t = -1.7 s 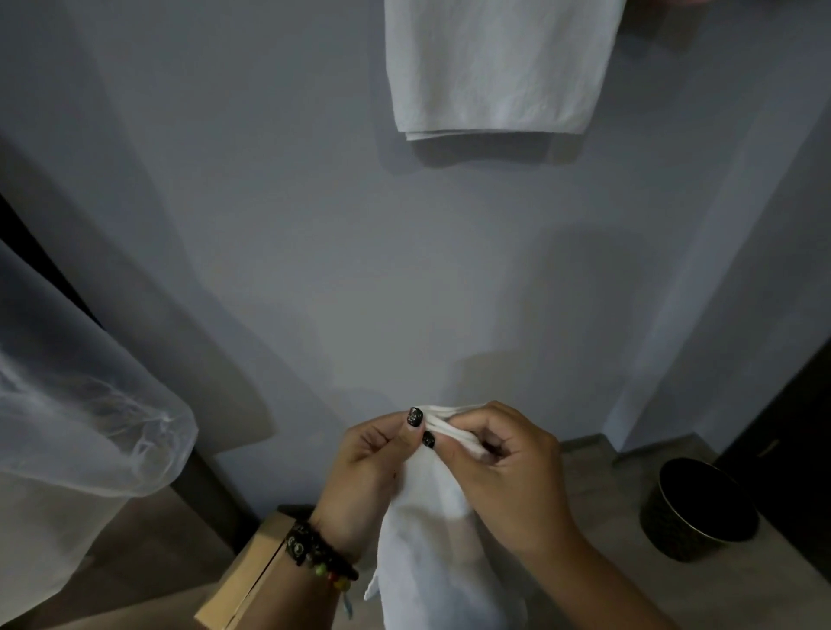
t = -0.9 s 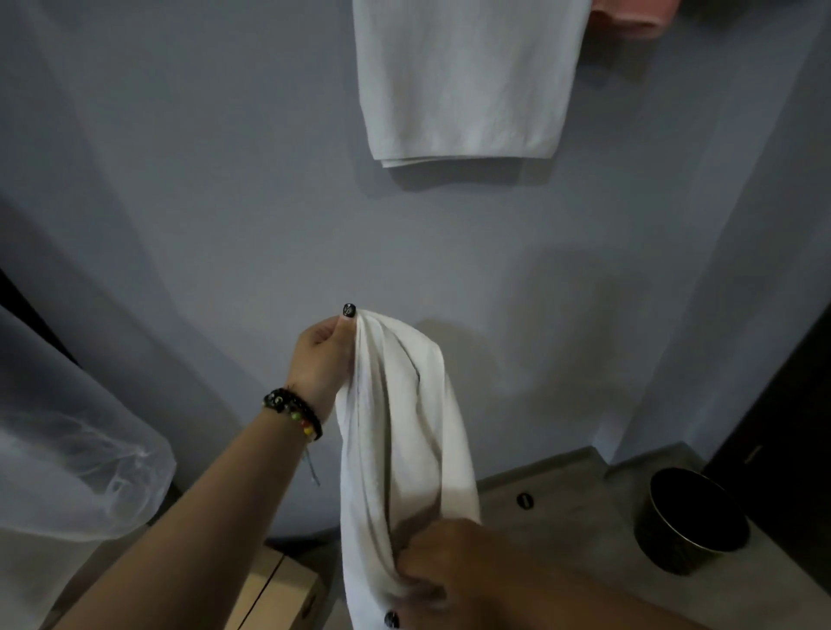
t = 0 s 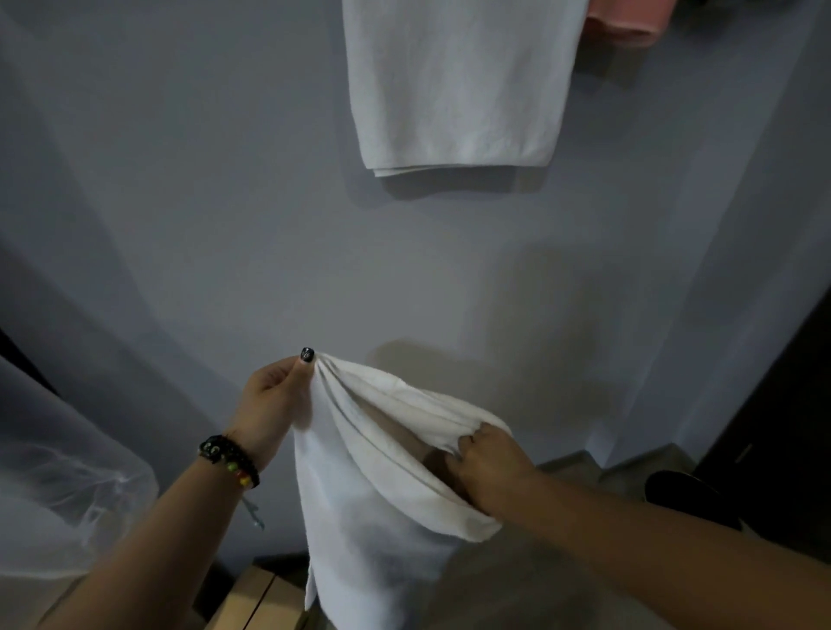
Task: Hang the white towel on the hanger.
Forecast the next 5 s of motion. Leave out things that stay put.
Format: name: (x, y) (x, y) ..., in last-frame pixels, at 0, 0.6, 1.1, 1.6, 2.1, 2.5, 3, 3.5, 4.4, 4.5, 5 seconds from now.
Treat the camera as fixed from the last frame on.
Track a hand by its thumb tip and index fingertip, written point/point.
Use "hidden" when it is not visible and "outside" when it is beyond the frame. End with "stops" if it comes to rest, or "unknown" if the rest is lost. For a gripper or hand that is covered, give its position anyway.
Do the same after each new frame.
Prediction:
white towel: (380, 494) (404, 519) (418, 542) (411, 590) (401, 578) (398, 572) (398, 591) (397, 533) (444, 450) (447, 442) (383, 394)
left hand: (315, 351)/(328, 385) (296, 402)/(302, 438) (331, 459)/(344, 503) (273, 502)/(285, 533) (267, 491)/(289, 519) (270, 484)/(289, 513) (250, 477)/(265, 507) (227, 401)/(246, 438) (300, 346)/(297, 348) (300, 331)/(305, 340) (327, 228)/(325, 250)
right hand: (461, 490)/(477, 496) (495, 456)/(516, 453) (508, 474)/(518, 450) (527, 495)/(528, 487) (506, 497)/(530, 497) (521, 497)/(525, 493) (510, 496)/(534, 477) (502, 408)/(528, 412) (469, 309)/(507, 281) (478, 302)/(521, 276) (448, 290)/(449, 256)

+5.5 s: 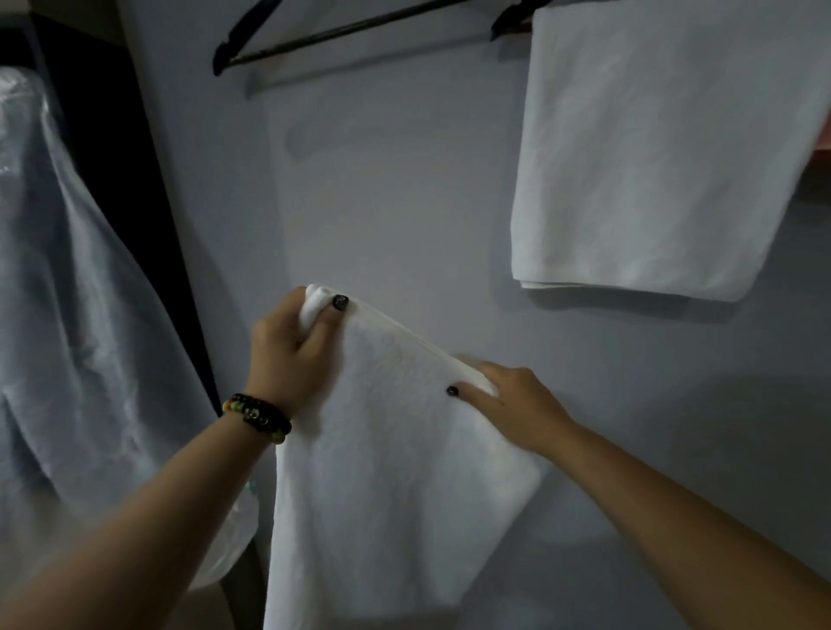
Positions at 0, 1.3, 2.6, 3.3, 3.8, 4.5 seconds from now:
white towel: (387, 481) (275, 174) (303, 257) (484, 478) (405, 501) (252, 550)
black wooden hanger: (351, 19) outside (365, 73) (625, 305) (524, 371) (164, 584)
left hand: (336, 300)/(331, 327) outside/(227, 11) (241, 60)/(245, 107) (404, 182)/(398, 263) (333, 223)/(371, 295) (223, 285)/(223, 333)
right hand: (450, 384)/(472, 392) outside (460, 166)/(461, 156) (664, 431)/(678, 415) (600, 524)/(601, 497) (452, 600)/(433, 559)

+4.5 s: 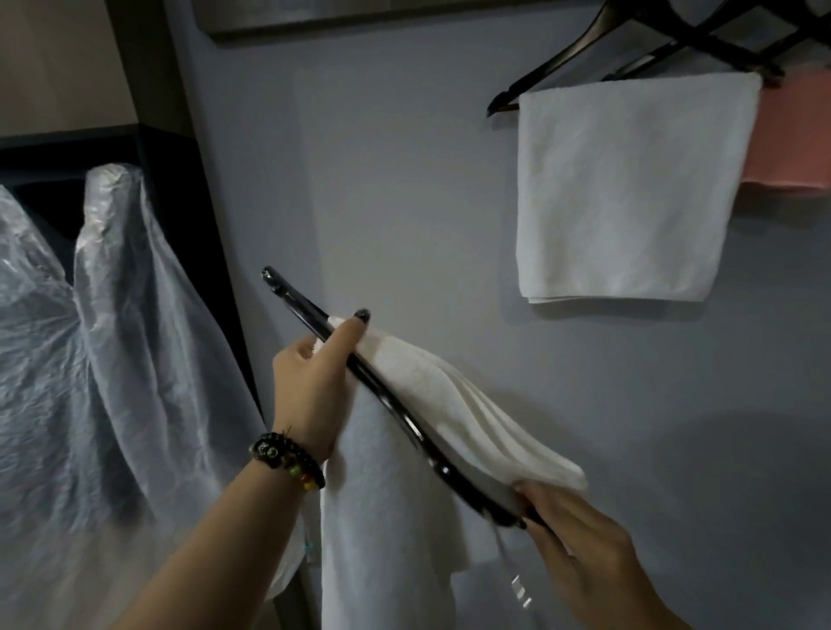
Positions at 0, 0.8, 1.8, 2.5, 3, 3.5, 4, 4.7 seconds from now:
white towel: (396, 481) (454, 568) outside outside outside (475, 626) (499, 586) (542, 604)
black wooden hanger: (422, 442) (461, 599) outside outside outside outside outside outside
left hand: (364, 314)/(351, 347) (371, 443)/(368, 479) outside/(417, 601) (425, 614)/(419, 592) (388, 563)/(387, 548) (373, 503)/(369, 505) (387, 455)/(388, 472) (494, 604)/outside
right hand: (524, 509)/(508, 482) (516, 524)/(557, 512) (552, 602)/(557, 590) (560, 598)/(581, 593) (526, 581)/(559, 578) (530, 543)/(568, 549) (537, 486)/(577, 483) (484, 472)/(524, 476)

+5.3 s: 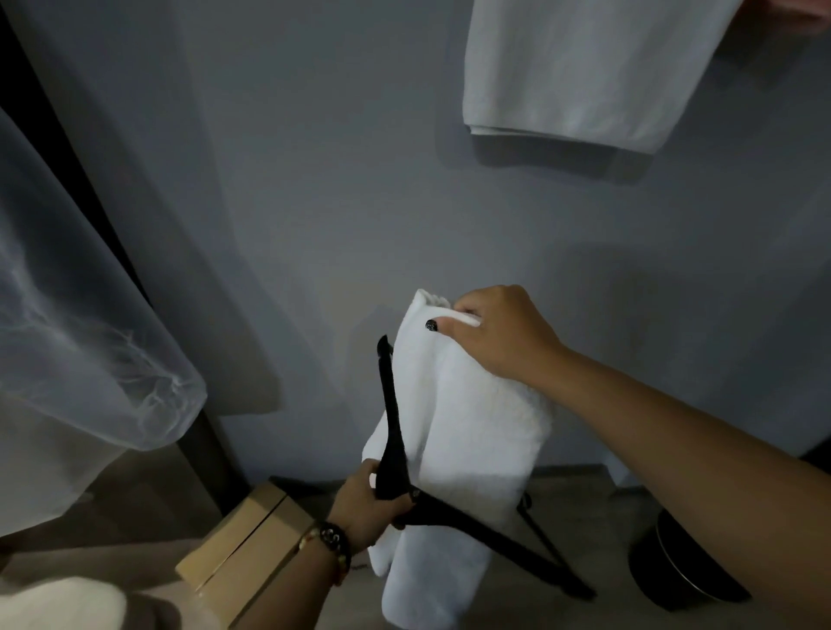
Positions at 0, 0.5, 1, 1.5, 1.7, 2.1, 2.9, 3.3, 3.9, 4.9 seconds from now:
white towel: (454, 455) (468, 442) (487, 473) (444, 492) (412, 486) (389, 497) (397, 474) (420, 493) (432, 423) (395, 487)
black wooden hanger: (422, 500) (394, 461) (397, 411) (396, 375) (391, 363) (348, 369) (364, 357) (361, 374) (357, 353) (342, 385)
left hand: (418, 500)/(394, 482) (383, 450)/(369, 438) (400, 393)/(380, 377) (401, 368)/(387, 347) (402, 354)/(388, 333) (358, 360)/(348, 336) (368, 342)/(369, 323) (361, 365)/(369, 337) (355, 343)/(354, 320) (342, 375)/(338, 354)
right hand: (432, 319)/(483, 334) (518, 308)/(574, 329) (618, 454)/(622, 495) (518, 450)/(523, 457) (449, 373)/(451, 370) (411, 359)/(425, 363) (452, 370)/(447, 376) (441, 374)/(458, 386) (499, 304)/(495, 319) (438, 343)/(460, 367)

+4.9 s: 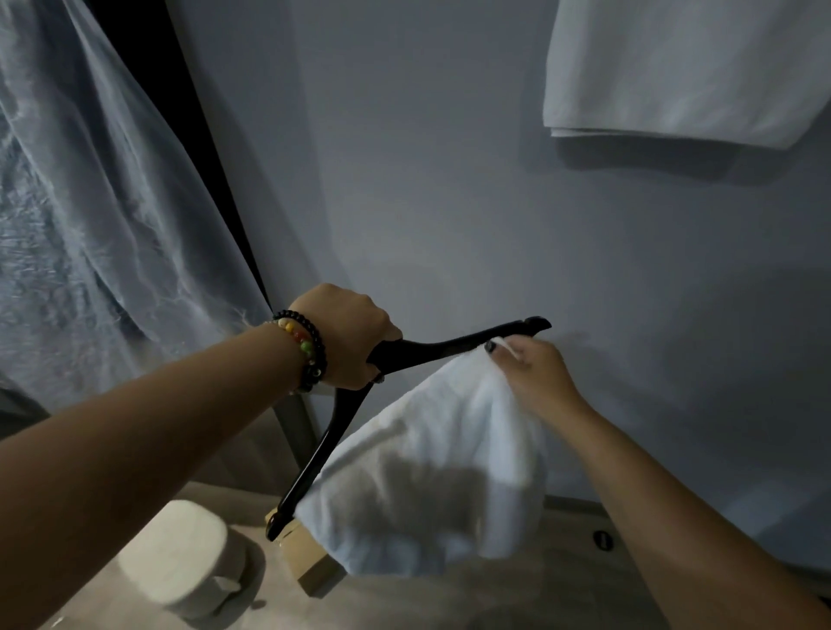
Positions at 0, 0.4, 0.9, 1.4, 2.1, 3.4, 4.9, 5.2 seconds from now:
white towel: (428, 474) (437, 449) (433, 441) (416, 352) (359, 275) outside outside outside
black wooden hanger: (390, 370) (402, 355) (401, 307) (396, 170) (408, 21) outside outside outside
left hand: (389, 361)/(390, 342) (401, 347)/(397, 328) (377, 286)/(389, 245) (300, 261)/(297, 278) (234, 109)/(251, 125) outside (440, 41)/outside (465, 32)/outside
right hand: (491, 345)/(510, 370) (519, 351)/(536, 350) (423, 304)/(448, 322) (443, 176)/(461, 201) (461, 40)/(495, 81) outside outside outside

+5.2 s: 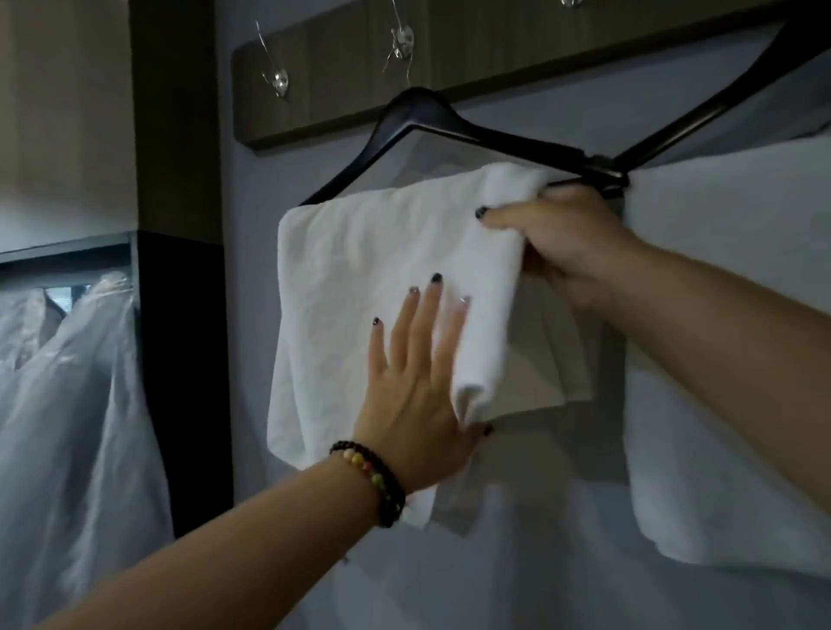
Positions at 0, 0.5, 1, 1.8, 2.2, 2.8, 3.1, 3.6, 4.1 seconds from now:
white towel: (409, 325) (409, 331) (423, 333) (437, 315) (443, 336) (438, 330) (452, 329) (515, 312) (553, 307)
black wooden hanger: (426, 132) (426, 132) (426, 132) (426, 132) (426, 132) (426, 132) (426, 132) (450, 95) (456, 69)
left hand: (499, 419)/(463, 294) (313, 278)/(298, 254) (436, 251)/(445, 232) (468, 196)/(469, 175) (430, 192)/(473, 172) (453, 201)/(460, 192) (465, 206)/(454, 182) (466, 202)/(466, 153) (503, 190)/(499, 142)
right hand: (478, 221)/(482, 207) (395, 107)/(393, 113) (465, 127)/(424, 149) (492, 180)/(521, 180) (560, 159)/(572, 170) (525, 182)/(547, 177) (567, 131)/(549, 131) (619, 77)/(597, 80) (652, 42)/(619, 52)

